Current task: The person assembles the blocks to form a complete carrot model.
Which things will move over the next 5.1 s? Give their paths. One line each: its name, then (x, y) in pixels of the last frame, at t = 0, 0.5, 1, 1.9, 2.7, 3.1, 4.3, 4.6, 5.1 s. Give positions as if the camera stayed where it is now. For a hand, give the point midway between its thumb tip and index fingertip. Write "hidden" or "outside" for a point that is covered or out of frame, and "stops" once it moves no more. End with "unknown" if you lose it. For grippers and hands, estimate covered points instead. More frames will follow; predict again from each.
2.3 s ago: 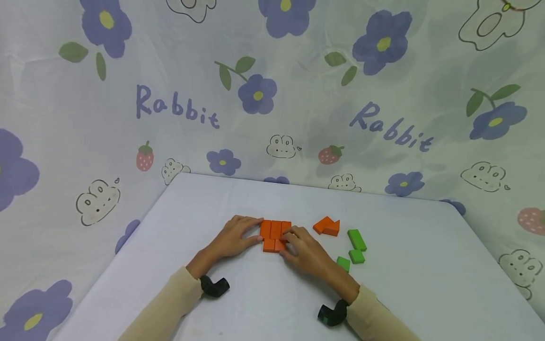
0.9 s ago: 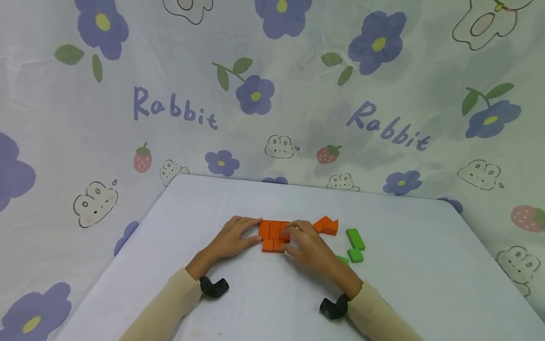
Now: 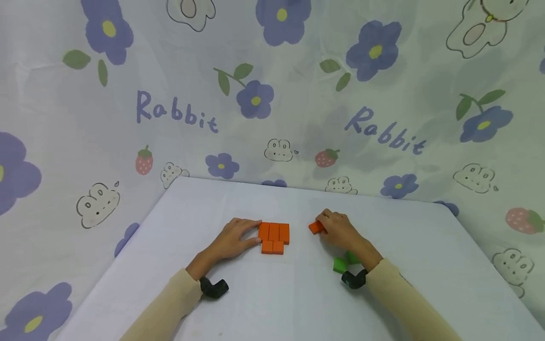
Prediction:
orange rectangular block: (317, 226) (312, 218) (301, 222) (274, 256) stops
right hand: (316, 229) (309, 222) (296, 227) (271, 262) (269, 262) (268, 261) (265, 260) (267, 256) (278, 243)

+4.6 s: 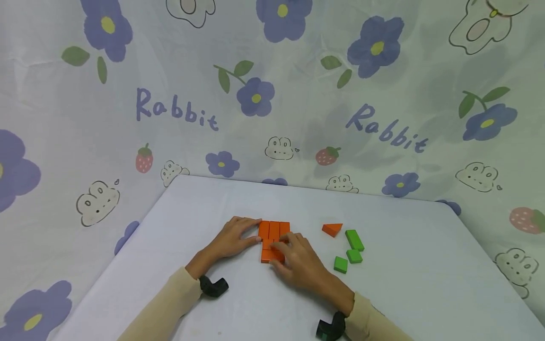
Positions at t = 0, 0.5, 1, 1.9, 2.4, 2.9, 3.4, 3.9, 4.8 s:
orange triangular block: (332, 229) (332, 229) (332, 229) (333, 230) (329, 222) (300, 236) (281, 250) (273, 264) (272, 265)
right hand: (267, 255) (279, 242) (308, 225) (333, 234) (330, 229) (300, 242) (280, 256) (270, 266) (269, 268)

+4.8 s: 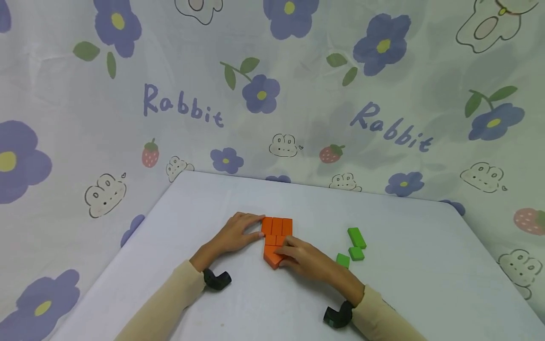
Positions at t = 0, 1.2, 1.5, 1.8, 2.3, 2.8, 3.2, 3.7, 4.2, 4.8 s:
green rectangular block: (357, 238) (357, 238) (357, 237) (356, 237) (355, 234) (354, 232) (350, 216) (321, 204) (293, 204) (279, 211)
right hand: (272, 263) (275, 262) (311, 238) (354, 235) (352, 238) (354, 237) (350, 219) (319, 208) (289, 207) (274, 213)

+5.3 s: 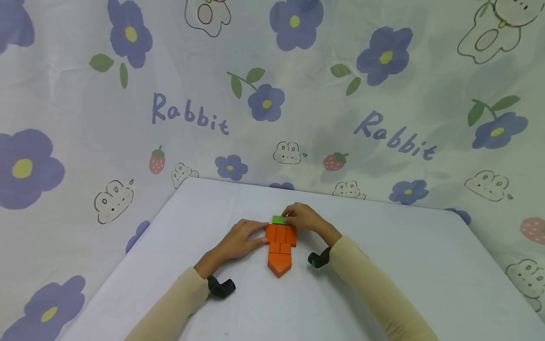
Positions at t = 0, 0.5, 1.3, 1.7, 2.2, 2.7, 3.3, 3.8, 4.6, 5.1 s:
green square block: (361, 261) (361, 261) (361, 261) (361, 261) (361, 261) (363, 260) (362, 258) (361, 235) (328, 215) (312, 207)
right hand: (278, 221) (278, 222) (283, 216) (313, 220) (359, 248) (362, 261) (363, 261) (360, 238) (327, 218) (308, 210)

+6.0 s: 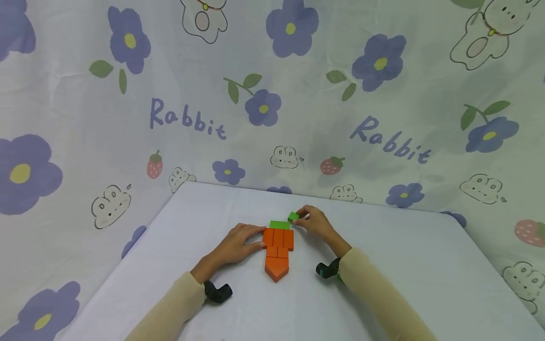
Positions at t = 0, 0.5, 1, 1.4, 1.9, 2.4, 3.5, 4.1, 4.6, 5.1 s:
green square block: (344, 273) (344, 273) (344, 273) (344, 273) (344, 273) (344, 273) (344, 272) (343, 273) (345, 265) (330, 238)
right hand: (290, 221) (289, 224) (290, 223) (306, 227) (345, 264) (344, 277) (342, 278) (342, 278) (343, 270) (329, 244)

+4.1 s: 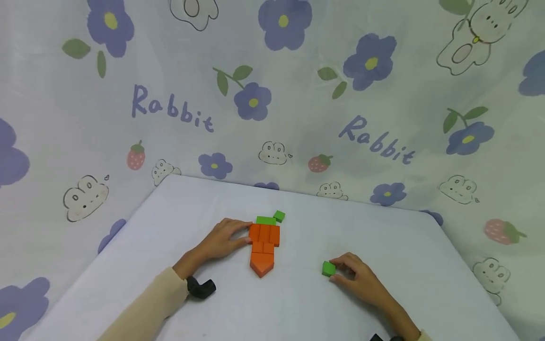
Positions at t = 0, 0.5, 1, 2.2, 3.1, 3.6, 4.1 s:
green square block: (329, 269) (331, 262) (316, 236) (306, 227) (273, 209) (259, 205) (255, 212)
right hand: (327, 274) (328, 266) (316, 241) (303, 231) (268, 211) (253, 208) (251, 211)

